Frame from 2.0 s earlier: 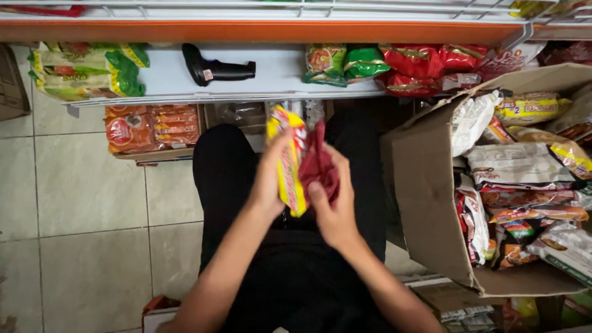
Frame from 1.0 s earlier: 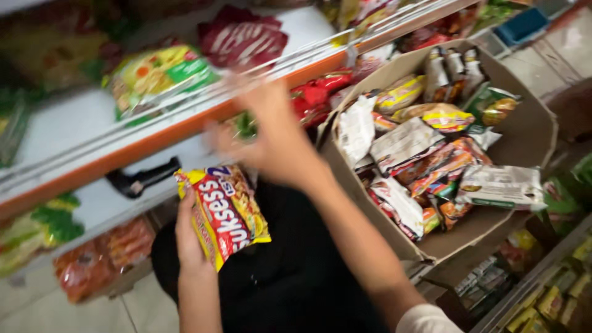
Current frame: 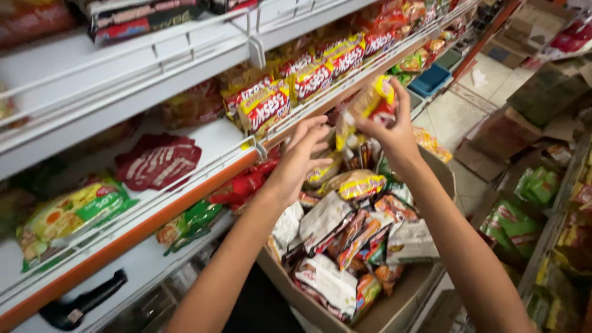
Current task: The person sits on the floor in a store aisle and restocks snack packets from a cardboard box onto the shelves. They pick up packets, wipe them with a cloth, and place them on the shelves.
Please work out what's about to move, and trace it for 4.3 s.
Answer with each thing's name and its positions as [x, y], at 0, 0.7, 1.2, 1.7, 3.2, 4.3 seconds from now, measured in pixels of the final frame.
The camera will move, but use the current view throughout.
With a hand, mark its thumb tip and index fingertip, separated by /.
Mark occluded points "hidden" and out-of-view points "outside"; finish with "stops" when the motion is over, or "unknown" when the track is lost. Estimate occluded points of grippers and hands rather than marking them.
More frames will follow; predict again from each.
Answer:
dark red cloth: [159, 162] [159, 162] [159, 162] [159, 162] [123, 149] [134, 326]
yellow Sukses's noodle packet: [367, 111] [339, 54] [331, 63] hidden hidden hidden
yellow Sukses's noodle packet: [354, 184] [354, 184] [354, 184] [350, 182] outside outside
left hand: [319, 130]/[326, 122] [295, 123]/[301, 105] [346, 178]/[340, 165] [345, 200]/[339, 183] outside/[66, 286] outside/[118, 310]
right hand: [358, 123]/[387, 79] [321, 62]/[346, 33] [335, 67]/[343, 48] [369, 156]/[366, 140] [128, 133]/[136, 123] outside/[138, 297]

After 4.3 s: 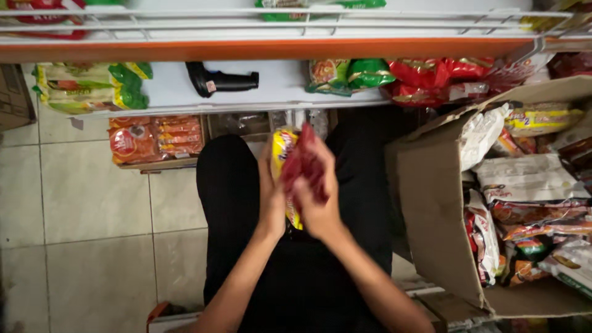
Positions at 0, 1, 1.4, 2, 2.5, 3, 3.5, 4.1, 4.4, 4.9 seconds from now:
dark red cloth: [304, 166] [329, 162] [333, 154] [304, 172] [328, 208] [319, 193] [303, 194] [314, 161] [314, 164] [297, 235]
yellow Sukses's noodle packet: [286, 174] [299, 180] [315, 179] [279, 172] [305, 190] [282, 175] [272, 187] [295, 206] [290, 201] [314, 179]
left hand: [291, 171]/[275, 140] [312, 181]/[281, 146] [328, 199]/[283, 152] [283, 170]/[264, 141] [290, 174]/[294, 167] [300, 178]/[250, 140] [275, 176]/[271, 152] [296, 191]/[296, 162] [289, 192]/[293, 167] [327, 205]/[307, 158]
right hand: [296, 179]/[309, 143] [331, 168]/[323, 150] [337, 166]/[311, 156] [301, 185]/[308, 151] [338, 160]/[305, 161] [319, 181]/[308, 173] [296, 205]/[304, 171] [303, 174]/[310, 148] [313, 158]/[305, 160] [316, 183]/[292, 181]

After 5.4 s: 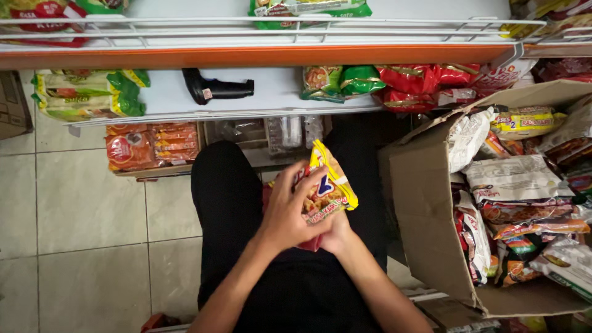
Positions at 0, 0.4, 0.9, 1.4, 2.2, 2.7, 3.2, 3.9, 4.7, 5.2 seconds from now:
dark red cloth: [294, 227] [327, 209] [306, 182] [300, 176] [317, 172] [333, 173] [314, 179] [322, 182] [338, 205] [313, 180]
yellow Sukses's noodle packet: [323, 188] [277, 171] [290, 187] [288, 198] [285, 194] [308, 195] [293, 188] [273, 171] [320, 178] [287, 176]
left hand: [334, 218]/[324, 168] [288, 169]/[269, 132] [279, 168]/[283, 151] [274, 165]/[287, 157] [269, 167]/[296, 166] [306, 183]/[294, 156] [283, 168]/[282, 150] [239, 151]/[270, 138] [303, 175]/[290, 144] [287, 160]/[287, 138]
right hand: [324, 186]/[303, 181] [346, 193]/[326, 182] [293, 196]/[313, 161] [291, 192]/[307, 158] [314, 171]/[310, 151] [332, 168]/[310, 166] [307, 187]/[316, 158] [318, 185]/[317, 164] [349, 168]/[318, 159] [308, 189]/[319, 156]

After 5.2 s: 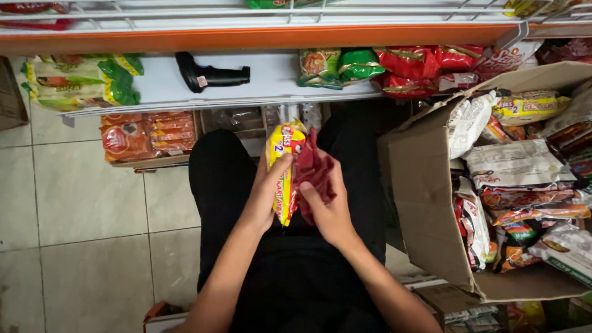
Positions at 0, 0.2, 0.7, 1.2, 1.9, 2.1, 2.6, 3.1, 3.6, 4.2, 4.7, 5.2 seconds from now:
dark red cloth: [313, 176] [317, 154] [285, 185] [277, 183] [393, 95] [428, 15] outside stops
yellow Sukses's noodle packet: [286, 171] [296, 189] [256, 173] [269, 166] [271, 160] [291, 143] [329, 120] [469, 132] outside outside outside hidden
yellow Sukses's noodle packet: [530, 106] [530, 106] [530, 106] [530, 106] [530, 106] [530, 106] [530, 106] [530, 106] [530, 106] [530, 106] [530, 106] [501, 124]
left hand: [285, 155]/[285, 134] [292, 171]/[306, 162] [241, 162]/[263, 155] [252, 162]/[280, 158] [248, 150]/[274, 137] [270, 131]/[292, 117] [303, 110]/[342, 97] [443, 149]/[466, 119] [560, 140]/[572, 76] [535, 71]/[552, 51] [525, 104]/[538, 85] [469, 133]/[482, 118]
right hand: [307, 183]/[318, 151] [309, 167]/[318, 137] [280, 207]/[281, 172] [273, 222]/[272, 178] [451, 85]/[413, 61] outside [355, 113]/[378, 39] [442, 184]/[549, 90] [545, 153]/outside outside outside [583, 203]/outside

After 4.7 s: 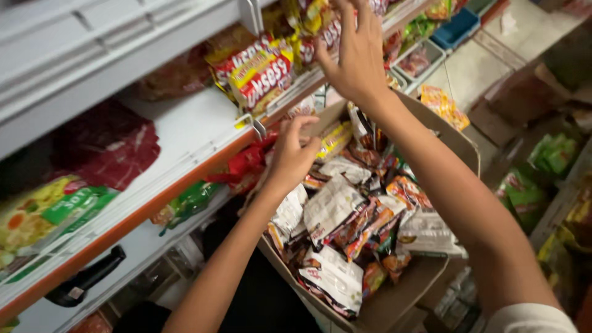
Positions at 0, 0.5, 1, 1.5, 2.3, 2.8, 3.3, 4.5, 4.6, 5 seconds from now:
dark red cloth: [104, 148] [104, 148] [104, 148] [104, 148] [104, 148] [104, 125] [118, 115] outside outside outside
yellow Sukses's noodle packet: [333, 141] [335, 136] [336, 138] [306, 166] [172, 318] [34, 304] [24, 306] outside outside outside
left hand: [316, 139]/[314, 120] [321, 154]/[322, 138] [317, 151]/[324, 126] [276, 160]/[278, 150] outside/[118, 286] outside/[39, 258] outside/[22, 262] outside/[96, 327] outside/[97, 329] outside
right hand: [319, 45]/[338, 4] [393, 194]/[396, 182] [379, 224]/[385, 209] [380, 224]/[388, 210] [178, 322]/[181, 263] [115, 139]/[97, 110] [120, 136]/[132, 117] outside outside/[133, 327] outside

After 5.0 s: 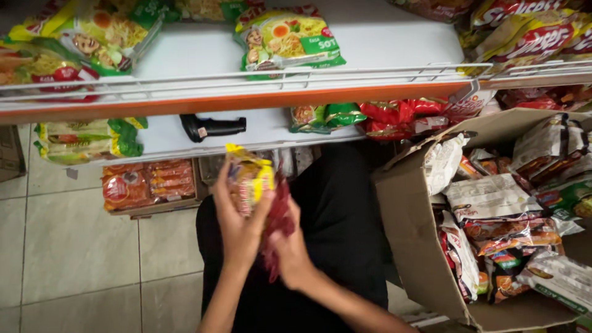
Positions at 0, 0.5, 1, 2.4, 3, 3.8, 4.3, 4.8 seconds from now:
dark red cloth: [278, 222] [306, 202] [316, 192] [335, 231] [345, 176] [352, 238] [343, 237] [313, 239]
yellow Sukses's noodle packet: [250, 183] [277, 193] [296, 210] [307, 201] [317, 222] [357, 211] [350, 199] [296, 185]
left hand: [269, 193]/[232, 163] [294, 194]/[259, 159] [314, 217]/[281, 177] [286, 190]/[274, 163] [323, 208]/[311, 172] [370, 224]/[360, 171] [365, 206]/[354, 156] [309, 174]/[286, 137]
right hand: [277, 229]/[278, 194] [306, 192]/[278, 185] [322, 191]/[293, 182] [343, 190]/[311, 182] [335, 195]/[340, 167] [363, 225]/[350, 209] [349, 229]/[348, 204] [316, 238]/[316, 214]

